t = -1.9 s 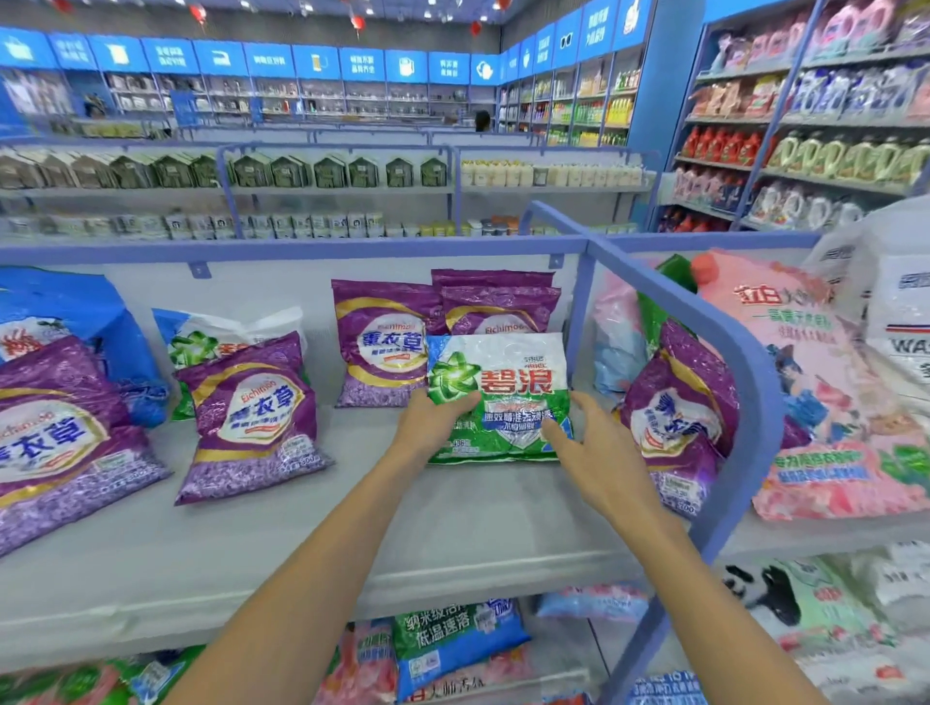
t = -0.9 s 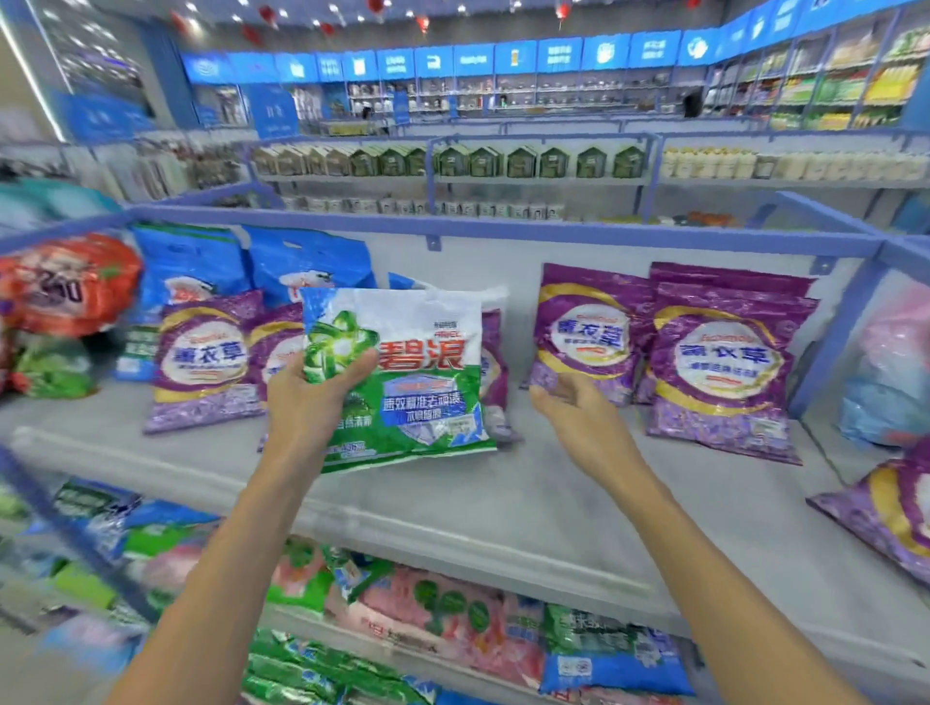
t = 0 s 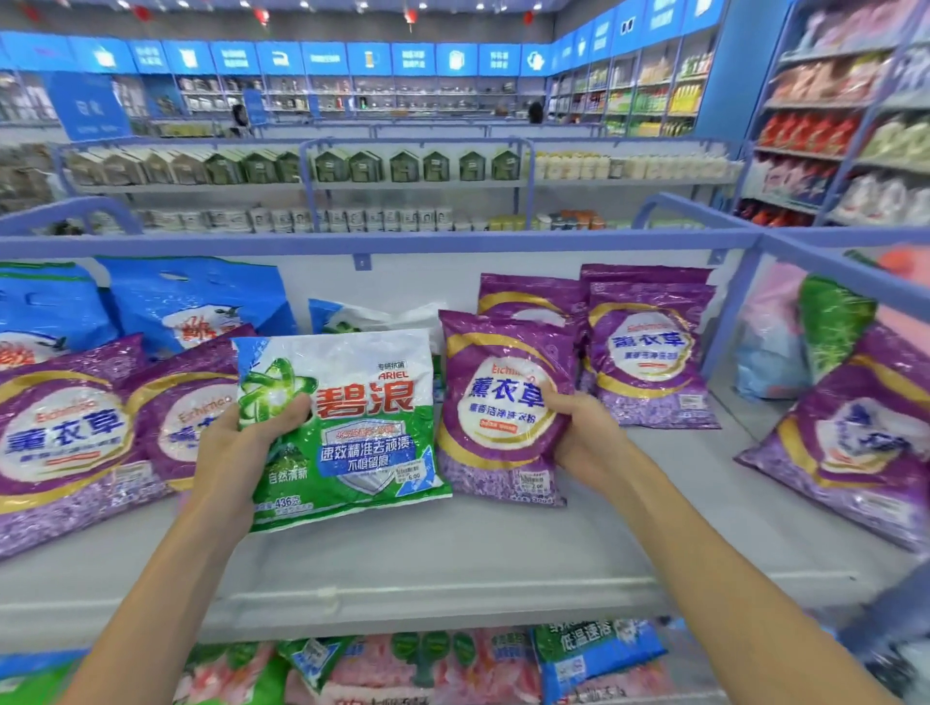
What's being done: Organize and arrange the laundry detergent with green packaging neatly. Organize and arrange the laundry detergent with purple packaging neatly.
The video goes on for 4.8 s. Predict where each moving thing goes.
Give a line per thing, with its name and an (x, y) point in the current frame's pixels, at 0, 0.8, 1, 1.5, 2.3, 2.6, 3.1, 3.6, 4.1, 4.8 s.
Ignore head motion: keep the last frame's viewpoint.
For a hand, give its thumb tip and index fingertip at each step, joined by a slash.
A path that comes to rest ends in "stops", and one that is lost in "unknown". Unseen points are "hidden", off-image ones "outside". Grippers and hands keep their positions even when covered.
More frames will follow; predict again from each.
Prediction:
green and white Ariel detergent bag: (341, 427) (363, 435) (361, 437) (337, 439) (379, 429) (389, 430) (396, 429) (385, 360) stops
green and white Ariel detergent bag: (375, 318) (375, 318) (375, 318) (370, 331) (424, 342) (402, 333) (406, 336) hidden hidden hidden
purple lavender detergent bag: (503, 407) (532, 352) stops
left hand: (315, 400)/(296, 392) (328, 414)/(312, 408) (313, 408)/(306, 412) (297, 412)/(296, 414) (319, 370)/(318, 363) (327, 377)/(328, 367) (338, 377)/(317, 363) (326, 307)/(337, 326) (358, 405)/(346, 361) (218, 424)/(169, 408)
right hand: (534, 388)/(520, 386) (568, 321)/(600, 314) (521, 352)/(536, 319) (399, 322)/(426, 334) (445, 321)/(432, 328) (467, 322)/(439, 325) (440, 400)/(447, 378) (423, 328)/(424, 332) (429, 378)/(441, 357) (322, 408)/(348, 369)

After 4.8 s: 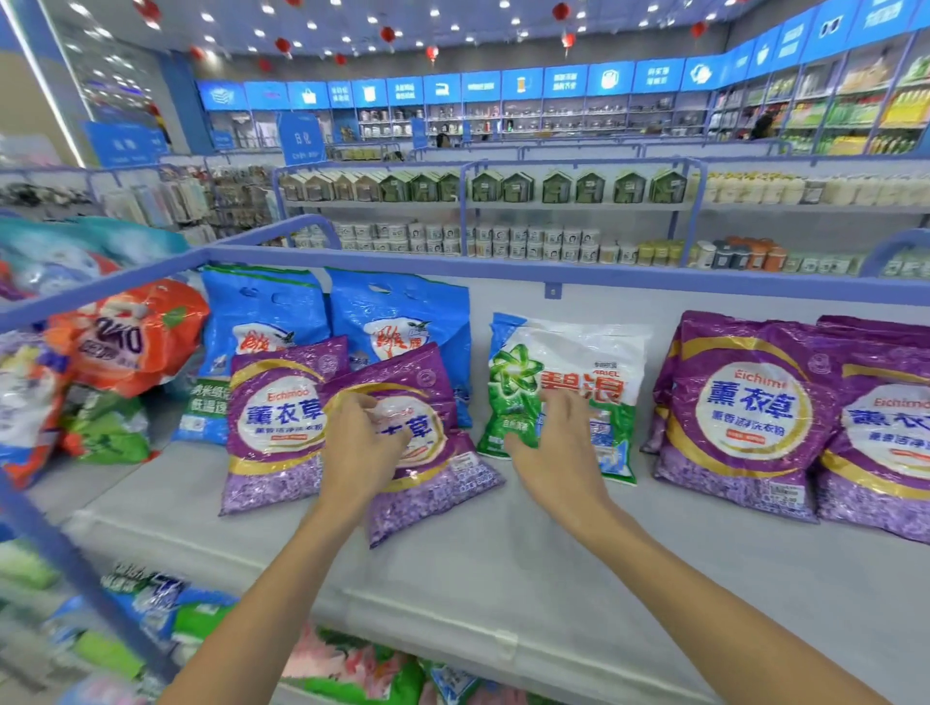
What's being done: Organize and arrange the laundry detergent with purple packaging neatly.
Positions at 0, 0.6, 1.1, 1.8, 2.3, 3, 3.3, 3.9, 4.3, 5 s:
purple lavender detergent bag: (411, 439) (403, 444) (507, 453) outside outside outside outside outside stops
purple lavender detergent bag: (280, 424) (292, 421) (351, 402) (713, 436) (753, 432) (753, 425) (749, 422) (734, 419) stops
left hand: (408, 430)/(372, 408) (299, 435)/(259, 448) (354, 428)/(345, 402) (689, 394)/(691, 414) (730, 388)/(724, 413) (854, 526)/(729, 391) (849, 518)/(733, 397) outside/(822, 532) outside outside
right hand: (505, 434)/(530, 397) (409, 472)/(431, 449) (513, 477)/(522, 446) outside outside (880, 529)/outside (882, 529)/outside outside outside outside

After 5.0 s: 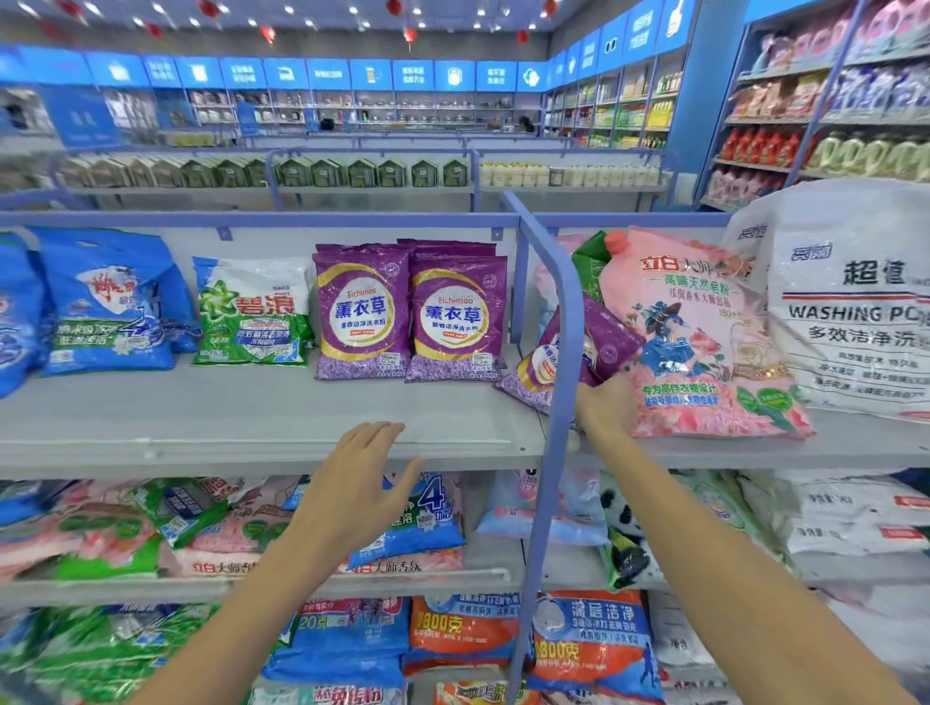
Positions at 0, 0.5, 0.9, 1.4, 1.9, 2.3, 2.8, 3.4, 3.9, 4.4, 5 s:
purple lavender detergent bag: (571, 356) (685, 389) (657, 467) (528, 482) (185, 502) outside outside outside outside outside outside
left hand: (418, 458)/(399, 418) (430, 495)/(412, 449) (443, 511)/(428, 463) (393, 526)/(371, 479) (62, 596)/(54, 547) outside outside outside outside outside outside
right hand: (563, 383)/(584, 384) (678, 425)/(694, 392) (681, 521)/(674, 478) (525, 525)/(521, 501) (178, 522)/(196, 500) outside outside outside outside outside outside

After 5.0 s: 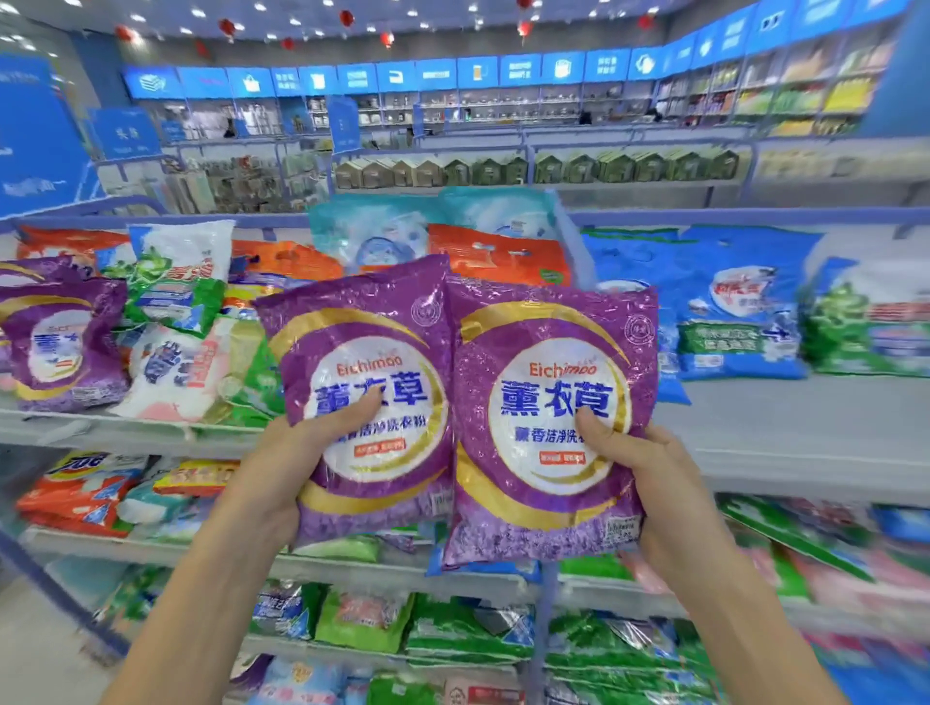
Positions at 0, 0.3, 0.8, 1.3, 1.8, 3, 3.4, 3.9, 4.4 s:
purple lavender detergent bag: (549, 422) (889, 502) outside outside outside outside outside outside outside
purple lavender detergent bag: (365, 403) (618, 480) outside outside outside outside outside outside outside
left hand: (395, 408)/(395, 399) (616, 468)/(588, 448) outside outside outside outside outside outside outside
right hand: (581, 433)/(574, 415) (884, 506)/(847, 478) outside outside outside outside outside outside outside

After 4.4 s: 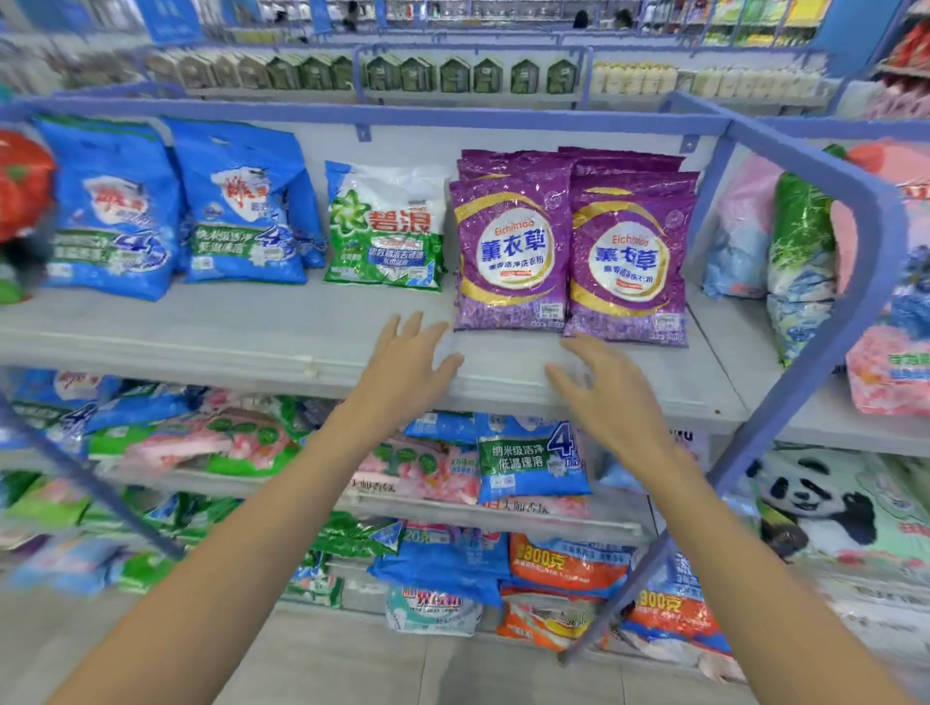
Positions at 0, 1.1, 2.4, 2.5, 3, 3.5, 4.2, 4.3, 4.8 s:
left hand: (453, 352)/(437, 318) outside outside outside outside outside outside outside outside
right hand: (545, 367)/(558, 340) outside outside outside outside outside outside outside outside

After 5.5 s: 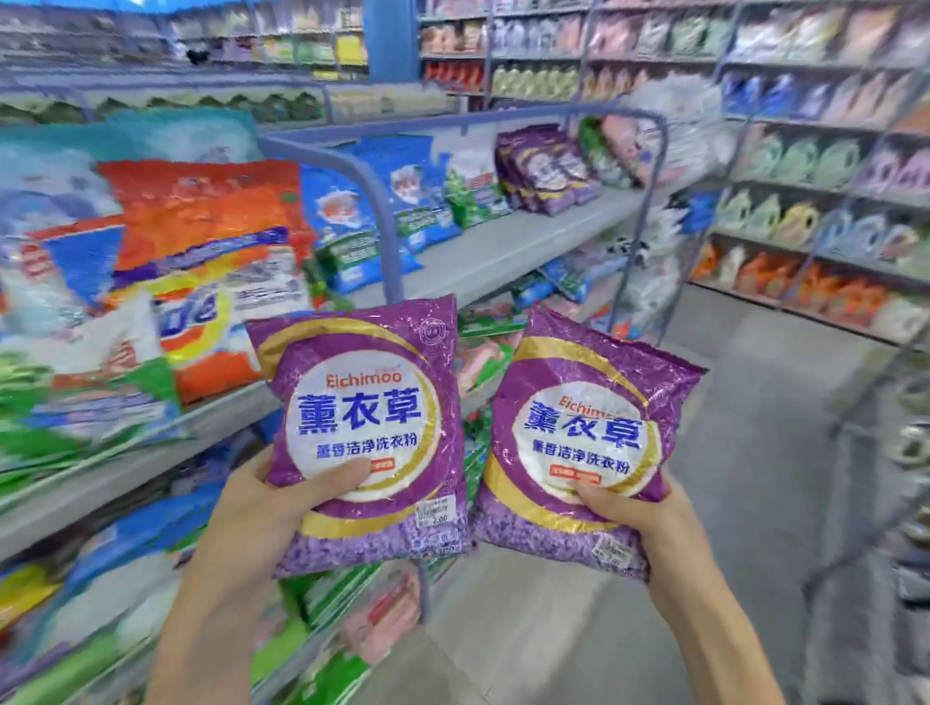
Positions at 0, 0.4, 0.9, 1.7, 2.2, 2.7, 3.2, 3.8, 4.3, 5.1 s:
purple lavender detergent bag: (584, 440) (685, 328) (707, 238) (662, 182) (608, 162) (583, 173) stops
purple lavender detergent bag: (366, 433) (548, 307) (608, 220) (612, 187) (568, 173) (556, 187) (575, 172) (561, 181) stops
left hand: (377, 492)/(358, 445) (571, 331)/(537, 320) (631, 230)/(599, 233) (634, 186)/(602, 192) (579, 163)/(566, 176) (563, 170)/(547, 187) (608, 178)/(570, 167) (595, 188)/(562, 172) (587, 202)/(571, 184) (628, 234)/(597, 234)
right hand: (578, 505)/(579, 453) (677, 367)/(679, 340) (705, 256)/(704, 246) (671, 186)/(661, 185) (617, 162)/(613, 159) (591, 174)/(587, 165) (595, 195)/(598, 162) (589, 195)/(588, 163) (597, 194)/(592, 171) (630, 221)/(614, 208)

